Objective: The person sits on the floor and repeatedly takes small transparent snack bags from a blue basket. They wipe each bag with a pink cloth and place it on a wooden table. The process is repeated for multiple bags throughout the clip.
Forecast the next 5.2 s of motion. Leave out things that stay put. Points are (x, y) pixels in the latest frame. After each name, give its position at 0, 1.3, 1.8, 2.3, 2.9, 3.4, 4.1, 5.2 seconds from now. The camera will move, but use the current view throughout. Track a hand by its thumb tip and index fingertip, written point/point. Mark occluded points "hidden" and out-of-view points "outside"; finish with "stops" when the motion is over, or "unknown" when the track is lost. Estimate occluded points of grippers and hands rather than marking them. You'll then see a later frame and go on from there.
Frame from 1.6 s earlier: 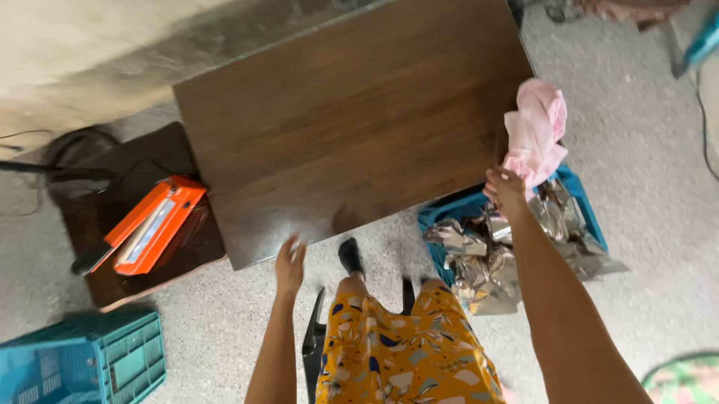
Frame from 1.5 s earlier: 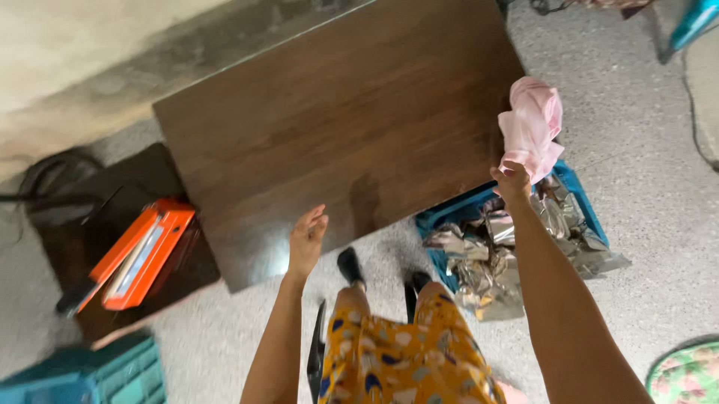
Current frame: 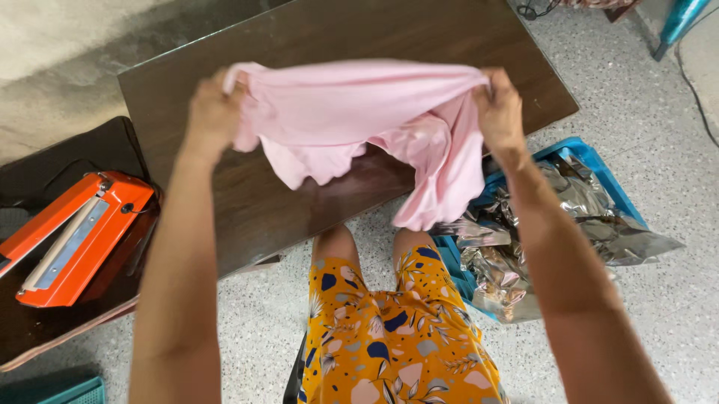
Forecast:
pink cloth: (365, 118) (383, 116) (429, 215) (392, 271) (379, 265) (405, 285) (374, 262) (410, 260)
left hand: (245, 82)/(241, 78) (228, 105)/(226, 107) (250, 342)/(265, 334) (302, 218)/(280, 207) (277, 224)/(258, 211) (487, 220)/(490, 206) (513, 251)/(514, 241) (392, 255)/(396, 245)

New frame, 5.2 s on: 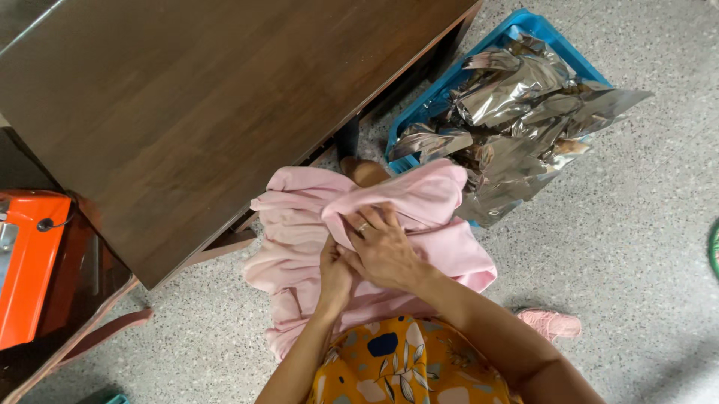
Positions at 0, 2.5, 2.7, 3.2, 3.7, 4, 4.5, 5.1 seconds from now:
pink cloth: (365, 247) (383, 259) (379, 269) (419, 253) (384, 274) (386, 272) (387, 270) (381, 275)
clear and silver snack bag: hidden (354, 250) (359, 251) (369, 240) (370, 224) (374, 226) (378, 225) (380, 223)
left hand: (352, 242)/(353, 230) (341, 254)/(350, 251) (336, 258)/(345, 251) (390, 209)/(394, 205) (390, 173)/(392, 171) (388, 169)/(387, 165) (389, 175)/(390, 171) (388, 173)/(385, 171)
right hand: (352, 251)/(353, 221) (406, 256)/(410, 217) (376, 209)/(381, 193) (540, 188)/(506, 156) (421, 200)/(431, 200) (402, 178)/(412, 179) (408, 186)/(416, 188) (446, 221)/(449, 219)

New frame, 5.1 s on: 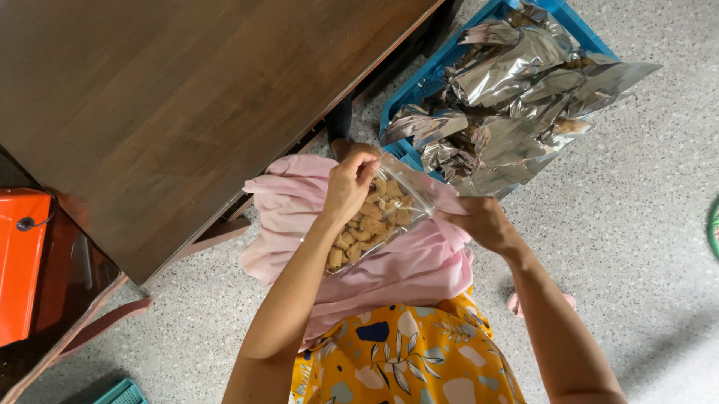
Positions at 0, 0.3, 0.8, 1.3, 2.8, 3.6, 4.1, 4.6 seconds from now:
pink cloth: (376, 267) (392, 255) (378, 263) (380, 266) (372, 268) (351, 256) (352, 241) (373, 255)
clear and silver snack bag: (373, 215) (373, 215) (366, 218) (358, 220) (367, 221) (49, 51) outside hidden
left hand: (379, 163)/(377, 161) (413, 173)/(375, 153) (399, 180)/(378, 144) (404, 184)/(376, 142) (397, 181)/(401, 166) outside outside unknown
right hand: (442, 211)/(445, 208) (544, 199)/(526, 184) (416, 200)/(422, 180) (413, 185)/(418, 175) (431, 222)/(434, 214) (408, 211)/(415, 202) (421, 192)/(427, 188) (460, 202)/(458, 214)

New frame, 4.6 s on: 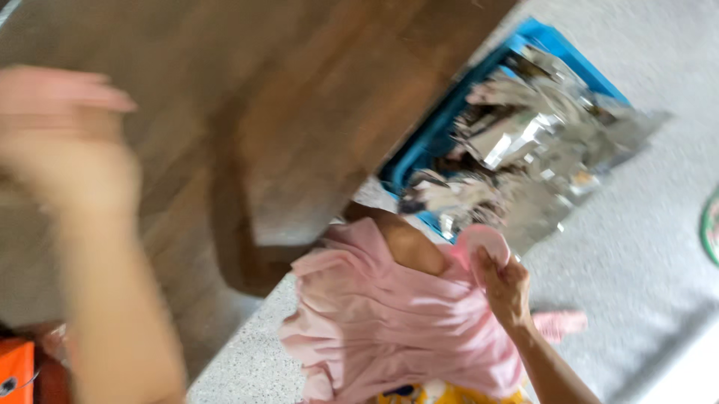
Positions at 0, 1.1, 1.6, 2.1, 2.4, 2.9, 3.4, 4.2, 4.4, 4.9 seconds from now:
pink cloth: (399, 320) (451, 335) (407, 327) (418, 331) (408, 334) (409, 325) (423, 336) (449, 330) (481, 370) (421, 346)
clear and silver snack bag: hidden (400, 224) (378, 274) (356, 303) (381, 274) (379, 338) (401, 310) (430, 366) (423, 362) (406, 307)
right hand: (481, 253)/(479, 263) (586, 345)/(542, 300) (424, 231)/(423, 210) (372, 323)/(384, 296) (451, 223)/(447, 211) (406, 342)/(409, 291) (489, 222)/(460, 207) (569, 243)/(517, 219) (576, 352)/(547, 337) (432, 254)/(435, 249)

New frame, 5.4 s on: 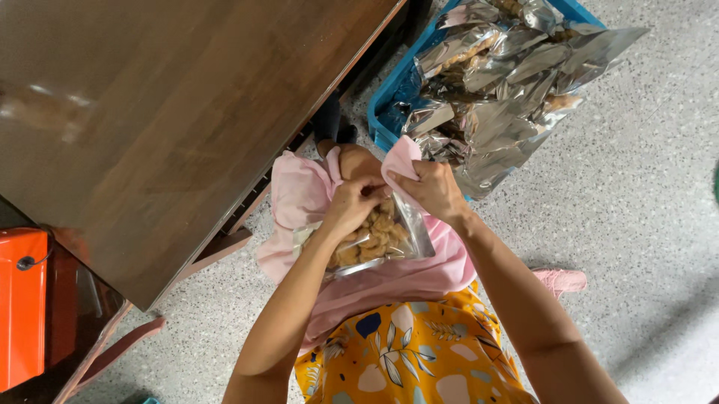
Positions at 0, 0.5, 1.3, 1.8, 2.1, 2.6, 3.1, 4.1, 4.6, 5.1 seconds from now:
pink cloth: (376, 278) (383, 276) (389, 269) (401, 261) (394, 261) (386, 269) (392, 270) (365, 269) (362, 267) (378, 256)
clear and silver snack bag: (371, 238) (371, 235) (368, 232) (373, 232) (371, 231) (367, 235) (374, 236) (187, 251) (47, 190) outside
left hand: (382, 192)/(384, 182) (379, 182)/(380, 179) (367, 174)/(366, 171) (402, 174)/(375, 167) (392, 180)/(374, 167) (381, 182)/(375, 167) (379, 179)/(379, 175) (180, 221)/(186, 219) unknown
right hand: (395, 180)/(410, 186) (399, 193)/(396, 190) (398, 195)/(411, 198) (499, 188)/(495, 192) (436, 204)/(433, 186) (392, 186)/(397, 177) (396, 187)/(400, 184) (405, 207)/(416, 202) (409, 200)/(426, 193) (467, 177)/(476, 182)

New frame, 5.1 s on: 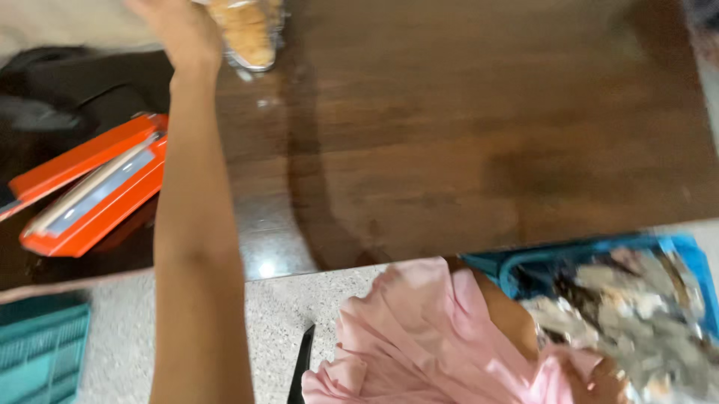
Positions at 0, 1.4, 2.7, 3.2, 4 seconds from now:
pink cloth: (433, 342) (520, 367) (495, 351) (485, 370) (503, 361)
clear and silver snack bag: (247, 30) hidden (378, 91) stops
clear and silver snack bag: hidden (635, 270) (453, 307) (486, 313) (527, 308)
left hand: outside (610, 306)/(606, 266) (435, 314)/(436, 296) (443, 312)/(443, 300) (464, 316)/(460, 313)
right hand: (575, 348)/(574, 356) (660, 392)/(615, 357) (485, 395)/(496, 360) (647, 380)/(617, 346) outside/(676, 381)

